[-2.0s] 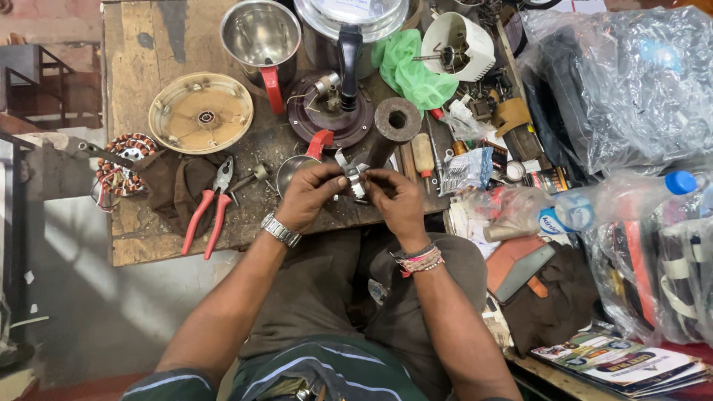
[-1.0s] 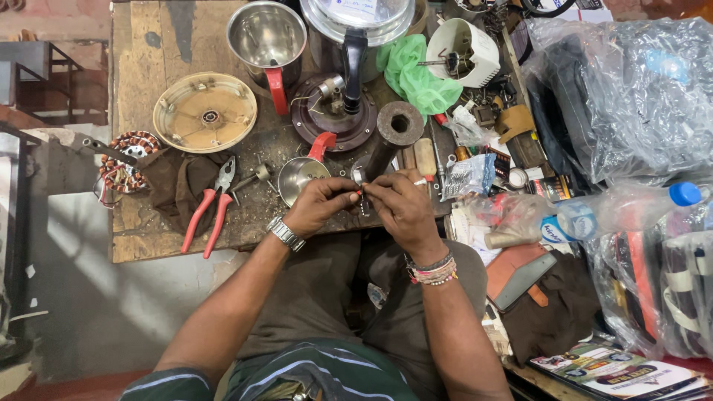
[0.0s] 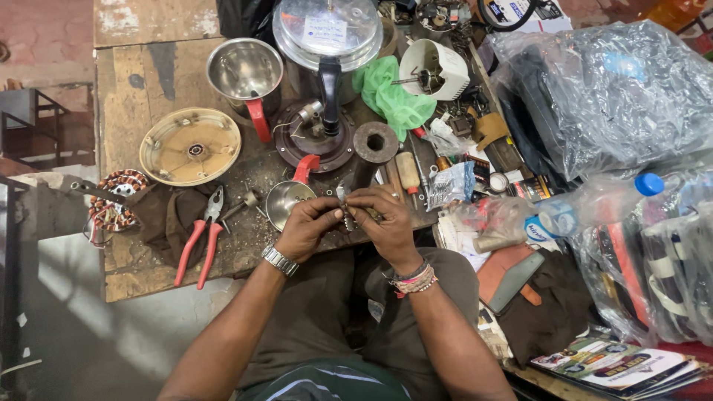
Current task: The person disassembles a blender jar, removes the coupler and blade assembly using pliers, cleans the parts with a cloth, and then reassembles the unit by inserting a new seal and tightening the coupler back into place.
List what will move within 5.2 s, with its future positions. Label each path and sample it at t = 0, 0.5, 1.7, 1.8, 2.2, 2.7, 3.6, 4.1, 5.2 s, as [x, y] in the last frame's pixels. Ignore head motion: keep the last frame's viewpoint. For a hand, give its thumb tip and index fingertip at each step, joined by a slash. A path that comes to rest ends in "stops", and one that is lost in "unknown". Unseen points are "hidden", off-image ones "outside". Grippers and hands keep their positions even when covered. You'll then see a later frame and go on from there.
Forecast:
left hand: [338, 213]/[347, 205] [339, 212]/[347, 205] [341, 214]/[349, 209] [341, 214]/[349, 210] [341, 214]/[350, 208] [341, 213]/[350, 208] [338, 210]/[347, 205] [327, 187]/[344, 182] [332, 187]/[344, 192]

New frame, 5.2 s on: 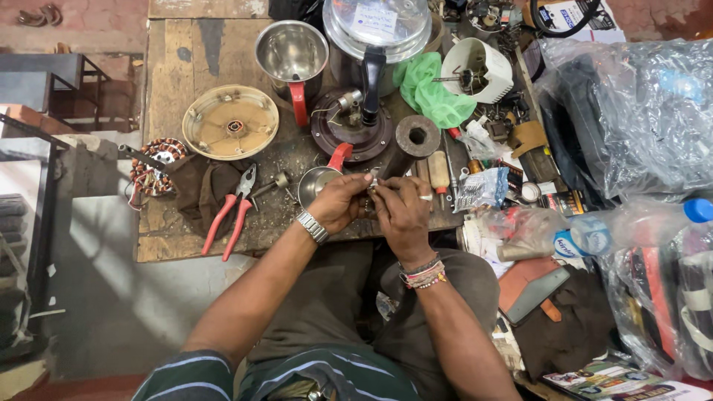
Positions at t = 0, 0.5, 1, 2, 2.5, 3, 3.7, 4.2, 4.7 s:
small steel blender blade assembly: [372, 187] [368, 186] [368, 182] [374, 165] [374, 167] [372, 169] [373, 170] [378, 174] [378, 174]
red-handled pliers: [236, 204] [236, 204] [236, 204] [380, 267] [486, 254] [539, 259] [494, 260] [400, 251] [399, 244]
left hand: [365, 176]/[377, 182] [363, 169]/[377, 179] [362, 163]/[377, 174] [372, 142]/[385, 151] [370, 150]/[381, 159] [368, 152]/[378, 160] [368, 154]/[378, 161] [377, 163]/[389, 170] [376, 163]/[387, 166]
right hand: [373, 195]/[375, 184] [273, 287]/[272, 275] [237, 246]/[228, 242] [366, 317]/[372, 311] [433, 288]/[450, 263] [519, 315]/[518, 280] [468, 291]/[461, 273] [408, 271]/[376, 247] [408, 271]/[380, 244]

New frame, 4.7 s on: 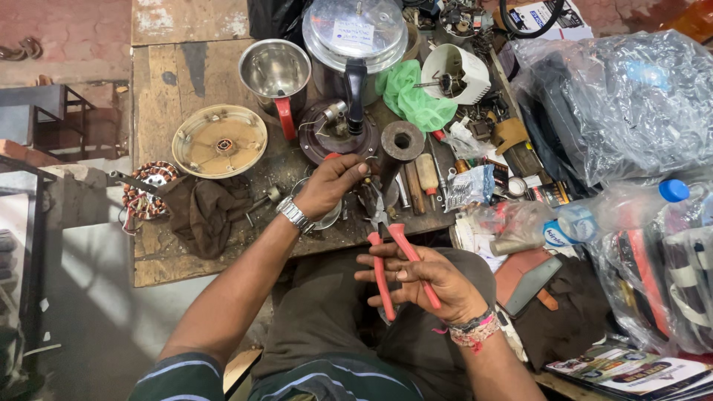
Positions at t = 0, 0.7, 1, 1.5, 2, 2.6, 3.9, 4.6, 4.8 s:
right hand: [401, 270]/[372, 247] [389, 271]/[395, 234] [394, 271]/[387, 239] [415, 266]/[381, 247] [389, 274]/[382, 242] [414, 266]/[387, 253] [386, 269]/[390, 242] [406, 269]/[372, 250] [396, 275]/[369, 252]

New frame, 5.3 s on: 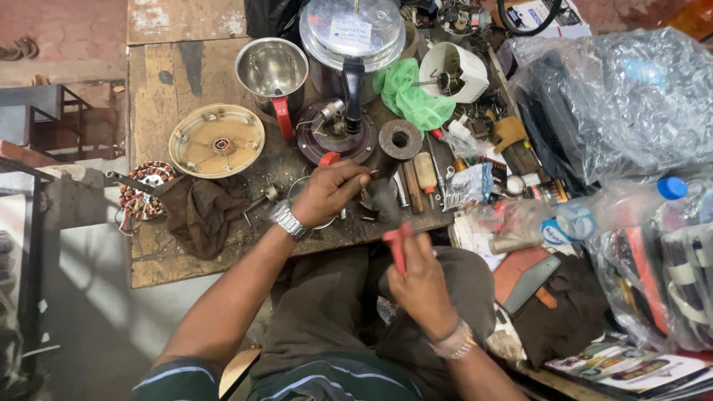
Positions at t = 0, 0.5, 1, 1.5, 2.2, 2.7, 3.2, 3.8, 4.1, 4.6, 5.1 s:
small steel blender blade assembly: [369, 178] [345, 165] [358, 179] [360, 179] [367, 182] [348, 174] hidden hidden hidden [354, 185] hidden
red-handled pliers: [394, 235] [396, 244] [373, 240] [370, 239] [380, 241] [368, 244] [355, 241] [357, 251] [367, 251] [359, 247] [357, 245]
dark brown cloth: [200, 214] [200, 214] [200, 214] [200, 214] [204, 206] [299, 155] [344, 180] [347, 193] [344, 211] [343, 190] [345, 188]
left hand: [366, 181]/[374, 179] [331, 153]/[350, 152] [348, 170]/[366, 168] [351, 176]/[372, 173] [198, 210]/[181, 187] [265, 170]/[268, 144] [336, 168]/[356, 161] [350, 192]/[359, 173] [346, 192]/[365, 190] [333, 172]/[350, 155] [353, 201]/[363, 179]
right hand: [396, 276]/[388, 244] [402, 294]/[387, 247] [392, 270]/[361, 263] [396, 255]/[370, 270] [408, 258]/[384, 279] [400, 265]/[371, 283] [387, 258]/[348, 268] [380, 271]/[356, 310] [385, 273]/[381, 298] [373, 281]/[339, 277] [379, 265]/[347, 278]

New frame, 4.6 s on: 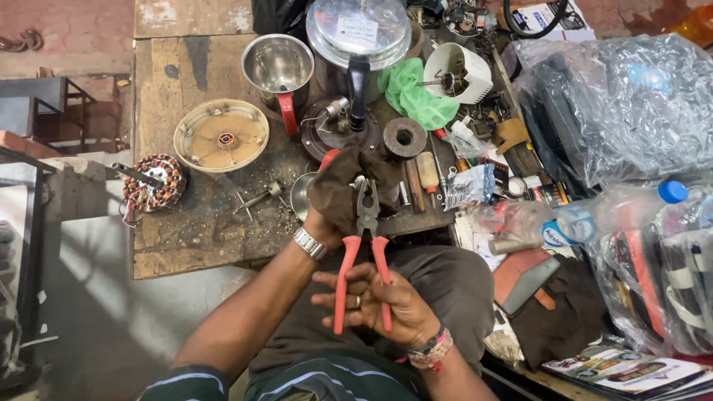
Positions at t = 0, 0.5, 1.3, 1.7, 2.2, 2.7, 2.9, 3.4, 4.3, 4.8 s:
small steel blender blade assembly: [361, 183] hidden hidden [364, 183] hidden hidden hidden [347, 181] [329, 175] [363, 187]
red-handled pliers: [365, 244] [363, 242] [369, 254] [369, 248] [361, 245] [365, 255] [369, 257] [375, 257] [405, 210] [417, 192]
dark brown cloth: [352, 186] [353, 185] [350, 212] [354, 185] [351, 189] [359, 198] [357, 205] [346, 184] [318, 178] [304, 177]
left hand: [341, 170]/[358, 154] [358, 199]/[369, 179] [349, 191]/[368, 190] [339, 168]/[363, 158] [361, 201]/[364, 177] [369, 207]/[372, 177] [374, 205]/[380, 177] [317, 159]/[343, 158] [300, 158]/[328, 146] [286, 159]/[320, 149]
right hand: [378, 278]/[344, 273] [384, 263]/[352, 274] [391, 281]/[385, 303] [385, 283]/[350, 280] [381, 270]/[350, 277] [387, 273]/[369, 320] [390, 276]/[375, 320] [396, 301]/[364, 295] [401, 194]/[400, 181] [370, 193]/[370, 180]

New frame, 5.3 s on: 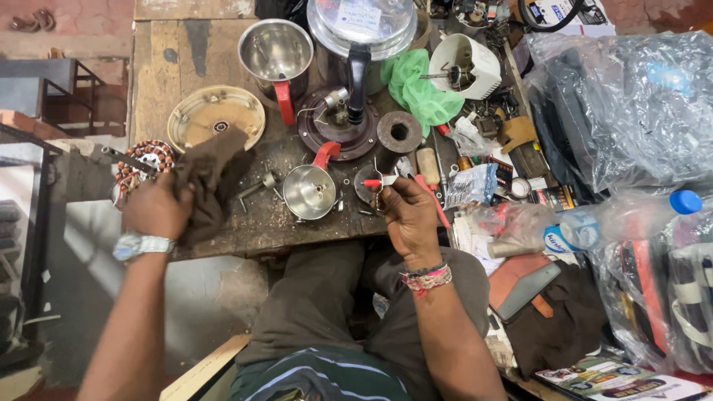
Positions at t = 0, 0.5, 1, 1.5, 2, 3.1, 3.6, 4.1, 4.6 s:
small steel blender blade assembly: [380, 185] [375, 184] [375, 180] [372, 184] [369, 184] [348, 188] [344, 189] [338, 192] [341, 194]
dark brown cloth: [209, 182] [198, 196] [198, 196] [197, 182] [208, 194] [189, 207] stops
small steel blender jar with red handle: [310, 192] [310, 192] [310, 192] [310, 192] [310, 192] [350, 193] [343, 195] [336, 197] [338, 199]
left hand: [193, 189]/[168, 180] [369, 185]/[367, 167] [357, 173]/[360, 173] [244, 165]/[239, 132] [186, 178]/[192, 173] [336, 225]/[332, 206] [332, 222]/[327, 213] [327, 226]/[321, 216] [326, 225]/[321, 219]
right hand: [388, 192]/[387, 182] [382, 187]/[380, 179] [385, 186]/[384, 177] [383, 189]/[382, 181] [381, 188]/[380, 178] [362, 200]/[360, 188] [349, 200]/[348, 187] [343, 206]/[345, 197] [344, 201]/[346, 192]

